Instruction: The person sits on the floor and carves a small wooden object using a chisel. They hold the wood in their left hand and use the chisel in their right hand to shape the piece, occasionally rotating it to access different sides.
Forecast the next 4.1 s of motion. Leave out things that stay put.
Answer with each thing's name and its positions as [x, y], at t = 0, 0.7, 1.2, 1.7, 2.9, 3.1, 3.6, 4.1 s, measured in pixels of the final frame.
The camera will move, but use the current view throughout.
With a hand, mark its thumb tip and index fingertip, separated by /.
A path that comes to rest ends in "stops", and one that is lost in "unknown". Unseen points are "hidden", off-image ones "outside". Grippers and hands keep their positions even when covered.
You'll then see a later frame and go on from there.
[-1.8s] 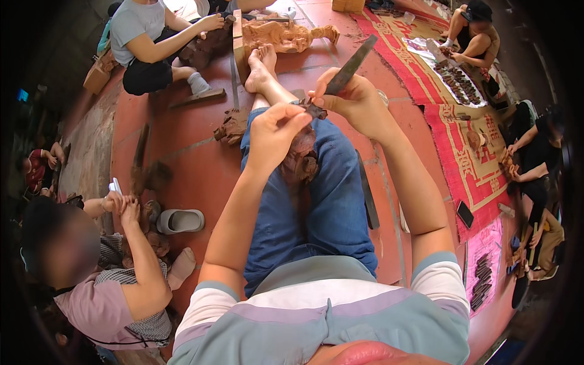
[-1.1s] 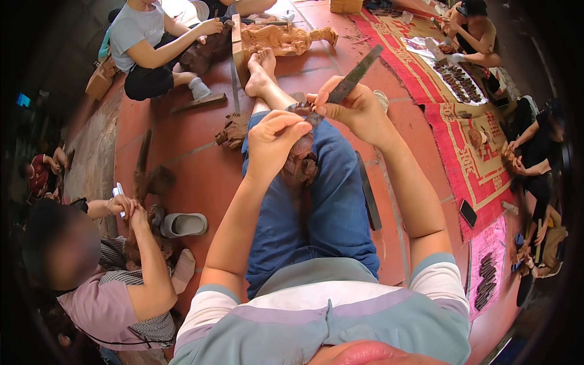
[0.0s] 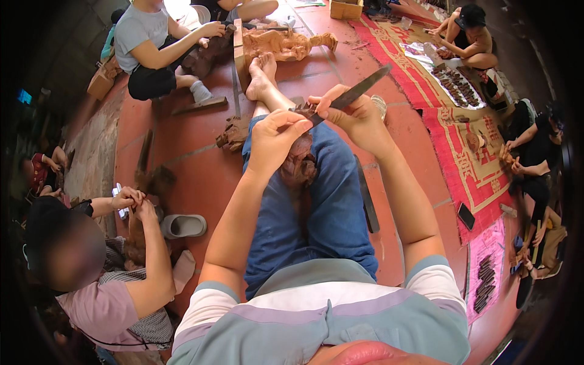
flat steel chisel: [350, 95] [352, 95] [355, 112] [358, 105] [338, 85] [332, 86] [308, 75] [298, 88]
left hand: [305, 129]/[305, 126] [307, 127]/[307, 125] [306, 138]/[307, 134] [310, 130]/[309, 126] [303, 126]/[305, 122] [303, 128]/[305, 125] [295, 125]/[297, 126] [294, 138]/[296, 134]
right hand: [321, 115]/[320, 112] [321, 115]/[322, 110] [325, 127]/[325, 125] [328, 119]/[329, 117] [309, 115]/[307, 108] [309, 118]/[306, 113] [296, 114]/[293, 111] [290, 123]/[287, 120]

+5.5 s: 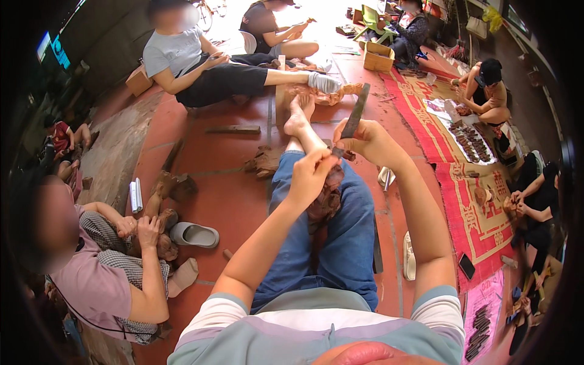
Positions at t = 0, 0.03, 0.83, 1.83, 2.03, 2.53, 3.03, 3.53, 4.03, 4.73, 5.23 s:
flat steel chisel: [352, 120] [348, 119] [351, 122] [352, 128] [352, 119] [375, 112] [404, 149] [379, 192] [364, 45] [405, 146] [398, 184]
left hand: [332, 159]/[334, 156] [331, 159]/[333, 157] [334, 157]/[335, 155] [335, 169]/[338, 167] [335, 158]/[337, 157] [332, 169]/[335, 161] [340, 181]/[338, 165] [343, 185]/[338, 164] [337, 183]/[331, 164] [344, 182]/[336, 165] [312, 173]/[318, 167]
right hand: [339, 149]/[338, 145] [338, 148]/[337, 145] [340, 145]/[338, 142] [341, 156]/[338, 150] [339, 149]/[337, 145] [357, 125]/[354, 120] [398, 145]/[390, 142] [367, 186]/[366, 183] [357, 48]/[364, 27] [395, 140]/[385, 134] [382, 179]/[383, 174]

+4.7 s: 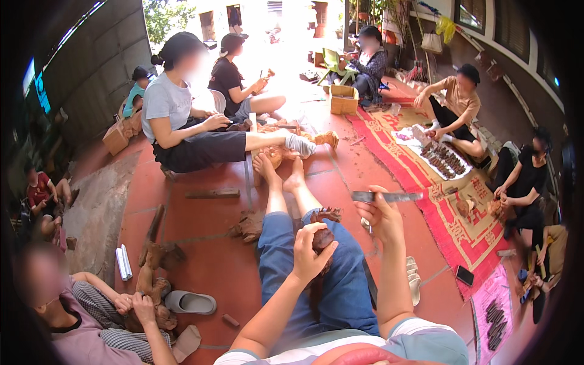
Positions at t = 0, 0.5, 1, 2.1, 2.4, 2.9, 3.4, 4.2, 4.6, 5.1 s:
flat steel chisel: [386, 197] [383, 229] [373, 234] [386, 189] [355, 189] [334, 201] [321, 193] [320, 188] [322, 194] [327, 186]
dark carved wooden figurine: [321, 243] [322, 246] [320, 245] [318, 245] [316, 248] [320, 250] [323, 251] [322, 251] [322, 255] [319, 250]
left hand: [333, 241]/[324, 227] [303, 240]/[307, 232] [306, 237]/[309, 231] [301, 231]/[310, 224] [287, 235]/[298, 223] [327, 240]/[323, 234] [320, 233]/[318, 232] [318, 227]/[319, 225] [316, 235]/[318, 228] [319, 229]/[317, 228]
right hand: [376, 194]/[366, 189] [367, 227]/[368, 223] [356, 235]/[355, 232] [367, 194]/[358, 190] [332, 215]/[326, 211] [329, 235]/[326, 230] [322, 230]/[318, 227] [322, 223]/[317, 215] [322, 230]/[318, 224] [321, 220]/[318, 213]

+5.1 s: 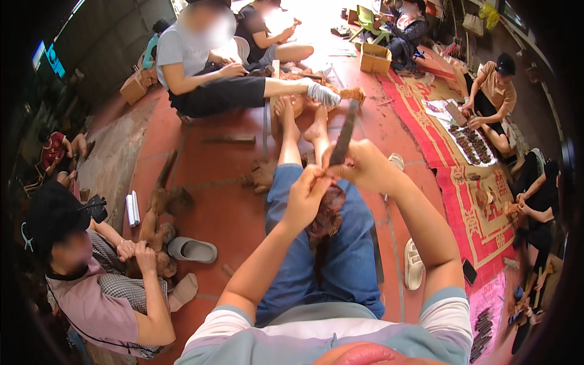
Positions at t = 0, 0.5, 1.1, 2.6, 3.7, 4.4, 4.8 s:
flat steel chisel: [343, 140] [356, 163] [354, 181] [332, 145] [408, 187] [382, 230] [390, 204]
dark carved wooden figurine: [326, 210] [326, 216] [328, 206] [328, 210] [331, 206] [332, 203] [335, 196]
left hand: [329, 187]/[328, 186] [333, 196]/[332, 195] [328, 202]/[330, 188] [325, 190]/[324, 187] [331, 192]/[335, 186] [344, 214]/[336, 184] [350, 202]/[340, 181]
right hand: [332, 177]/[329, 168] [342, 188]/[340, 177] [336, 198]/[334, 191] [328, 187]/[322, 183] [385, 187]/[384, 182] [350, 221]/[341, 223] [361, 205]/[355, 206]

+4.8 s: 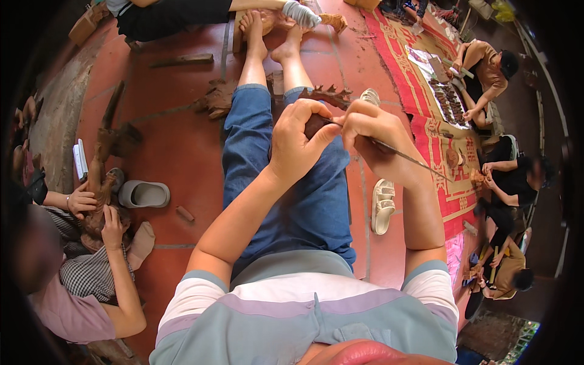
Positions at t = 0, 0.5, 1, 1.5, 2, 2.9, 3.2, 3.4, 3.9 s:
flat steel chisel: [392, 151] [375, 171] [395, 146] [376, 177] [369, 169] [376, 172] [343, 182] [331, 188] [347, 187]
dark carved wooden figurine: [318, 128] [316, 137] [312, 131] [310, 142] [310, 141] [308, 144] stops
left hand: [337, 137]/[325, 110] [335, 147]/[326, 122] [331, 136]/[322, 113] [317, 134]/[314, 107] [322, 143]/[310, 110] [300, 101]/[312, 106] [288, 112]/[307, 105] [291, 113]/[309, 105] [311, 145]/[318, 107]
right hand: [353, 145]/[349, 145] [352, 161]/[352, 160] [355, 140]/[362, 147] [349, 160]/[354, 157] [331, 153]/[339, 149] [356, 159]/[365, 155] [315, 160]/[334, 164] [308, 167]/[324, 175] [324, 169]/[336, 174]

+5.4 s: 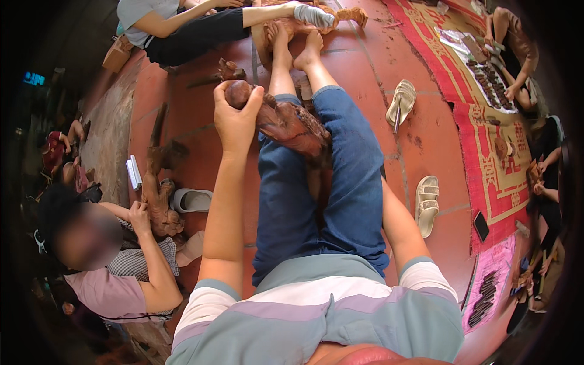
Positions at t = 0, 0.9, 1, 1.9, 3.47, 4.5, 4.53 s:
flat steel chisel: hidden hidden hidden [425, 150] [304, 213] [309, 210] [309, 208]
dark carved wooden figurine: [278, 119] [266, 173] [265, 172] [288, 187] stops
left hand: [260, 88]/[236, 83] [232, 167]/[224, 165] [231, 166]/[225, 165] [243, 194]/[258, 183] [270, 208]/[263, 183] [275, 205]/[265, 184] [276, 204]/[265, 184]
right hand: [343, 108]/[336, 104] [384, 147]/[375, 142] [384, 144]/[375, 138] [415, 142]/[405, 139] [275, 207]/[273, 210] [282, 206]/[280, 209] [282, 204]/[280, 208]

